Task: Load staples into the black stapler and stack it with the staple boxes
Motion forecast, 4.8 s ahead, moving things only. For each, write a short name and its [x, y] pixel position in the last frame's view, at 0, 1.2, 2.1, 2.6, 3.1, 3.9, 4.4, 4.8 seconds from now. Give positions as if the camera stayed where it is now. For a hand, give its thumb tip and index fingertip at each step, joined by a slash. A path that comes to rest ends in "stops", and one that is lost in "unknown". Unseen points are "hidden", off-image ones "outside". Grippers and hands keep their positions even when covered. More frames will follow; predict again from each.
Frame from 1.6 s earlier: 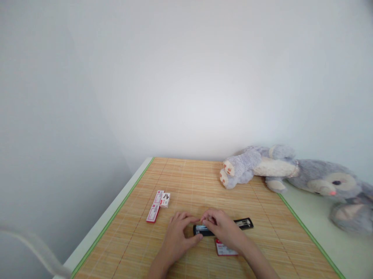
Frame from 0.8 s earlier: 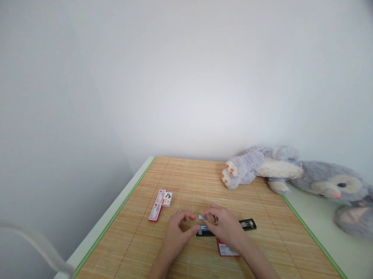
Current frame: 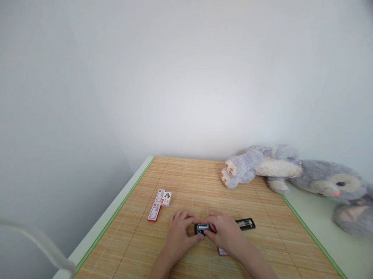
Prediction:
left hand: [203, 239]/[203, 225] [202, 237]/[202, 226] [200, 230]/[199, 231] [199, 230]/[199, 232] [201, 232]/[203, 224] [201, 229]/[202, 226] [202, 233]/[201, 223] [203, 232]/[202, 227]
right hand: [208, 231]/[205, 230] [203, 229]/[201, 234] [209, 225]/[209, 236] [207, 223]/[206, 233] [205, 223]/[205, 232] [200, 225]/[199, 228] [207, 228]/[204, 227] [206, 228]/[205, 229]

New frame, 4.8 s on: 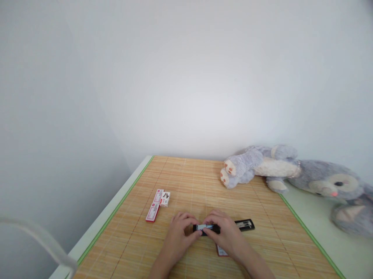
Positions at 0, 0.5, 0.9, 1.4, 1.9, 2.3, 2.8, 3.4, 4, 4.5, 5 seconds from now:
black stapler: [223, 227] [224, 227] [224, 228] [216, 227] [205, 227] [224, 219] [238, 236] [226, 238] stops
red and white staple box with gray picture: [223, 251] [223, 251] [223, 251] [223, 251] [223, 251] [223, 251] [206, 234] [214, 243] [214, 243] [214, 243] hidden
red-bordered white staple box: [152, 212] [152, 212] [152, 212] [152, 212] [152, 212] [152, 212] [152, 212] [152, 212] [152, 212] [193, 228] [216, 244]
left hand: [202, 233]/[201, 227] [202, 232]/[202, 226] [202, 232]/[201, 227] [203, 232]/[202, 227] [201, 231]/[199, 228] [214, 248]/[213, 238] [208, 239]/[210, 221] [217, 260]/[213, 236] [174, 215]/[169, 204] [197, 236]/[192, 218] [220, 268]/[219, 230]
right hand: [205, 228]/[204, 230] [211, 234]/[209, 231] [238, 230]/[232, 212] [225, 224]/[230, 225] [204, 234]/[206, 231] [226, 223]/[226, 220] [233, 229]/[229, 217] [222, 227]/[218, 224] [224, 228]/[223, 218] stops

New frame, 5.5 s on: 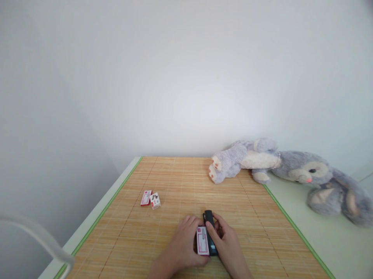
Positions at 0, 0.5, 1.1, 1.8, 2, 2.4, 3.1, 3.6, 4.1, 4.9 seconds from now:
black stapler: [210, 232] [212, 233] [211, 231] [210, 232] [211, 232] [211, 231] [217, 229] [262, 219] stops
red-bordered white staple box: [146, 198] [147, 199] [199, 236] [202, 240] [202, 239] [202, 238] [208, 230] [255, 224] stops
small white box with black picture: [155, 201] [155, 201] [155, 201] [159, 201] [193, 210] [199, 215] [205, 214] [246, 206] [247, 206] [244, 206]
left hand: [209, 266]/[208, 233] [147, 204]/[148, 190] [192, 248]/[196, 224] [162, 196]/[160, 195] [193, 206]/[192, 203] [199, 211]/[199, 208] [210, 232]/[201, 211] [251, 223]/[237, 199] [249, 235]/[245, 204] [186, 221]/[182, 200]
right hand: [209, 223]/[208, 216] [209, 223]/[210, 214] [209, 223]/[210, 214] [209, 254]/[218, 219] [207, 255]/[207, 219] [206, 255]/[205, 221] [219, 251]/[212, 219] [264, 240]/[255, 220] [268, 242]/[255, 220] [211, 244]/[210, 215]

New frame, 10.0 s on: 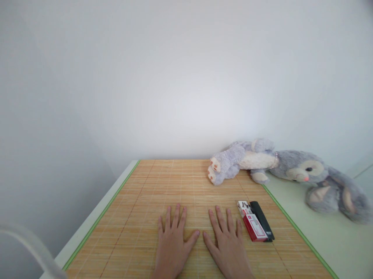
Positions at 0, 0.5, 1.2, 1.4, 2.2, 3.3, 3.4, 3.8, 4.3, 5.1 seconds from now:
black stapler: [262, 220] [262, 220] [262, 220] [262, 220] [258, 218] [219, 217] [220, 218] [220, 218] [219, 217] [192, 224]
red and white staple box with gray picture: hidden hidden hidden hidden hidden [183, 236] [183, 236] [183, 236] [183, 236] [198, 261]
red-bordered white staple box: hidden hidden hidden hidden hidden [169, 225] [166, 219] [163, 209] stops
red-bordered white staple box: [255, 227] [255, 227] [255, 227] [255, 227] [253, 226] [168, 220] [165, 213] [155, 243] [153, 238] [152, 230]
small white box with black picture: [244, 208] [244, 208] [244, 208] [244, 208] [245, 210] [183, 207] stops
left hand: [196, 231]/[187, 208] [196, 232]/[188, 209] [194, 232]/[191, 211] [194, 232]/[191, 211] [258, 225]/[238, 207] [173, 222]/[170, 212] [169, 216]/[167, 208] [159, 238]/[154, 231] [177, 223]/[176, 217] [201, 269]/[192, 235]

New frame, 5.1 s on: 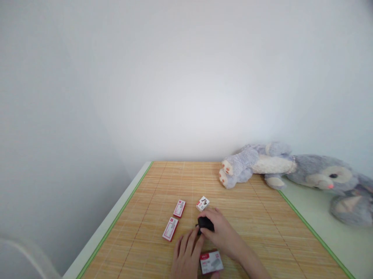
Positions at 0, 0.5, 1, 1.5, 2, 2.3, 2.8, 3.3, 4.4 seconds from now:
black stapler: [206, 225] [219, 222] stops
red and white staple box with gray picture: [212, 262] [212, 261] [211, 254] [212, 250] [204, 249] [201, 248] [197, 247] [202, 247] [206, 247]
silver strip of staples: hidden [200, 223] [200, 223] [200, 223] [200, 223] [200, 222] [201, 247] [201, 242] hidden
left hand: [215, 270]/[205, 235] [206, 264]/[201, 234] [207, 269]/[205, 249] [196, 264]/[195, 246] [200, 262]/[196, 236] [199, 262]/[196, 235] [196, 256]/[196, 245] [195, 256]/[195, 245] [212, 258]/[203, 227]
right hand: [205, 229]/[199, 221] [243, 217]/[241, 211] [222, 251]/[220, 261] [222, 260]/[215, 241] [202, 226]/[201, 224] [197, 221]/[197, 224] [202, 250]/[199, 251] [208, 249]/[204, 241] [239, 225]/[235, 212]

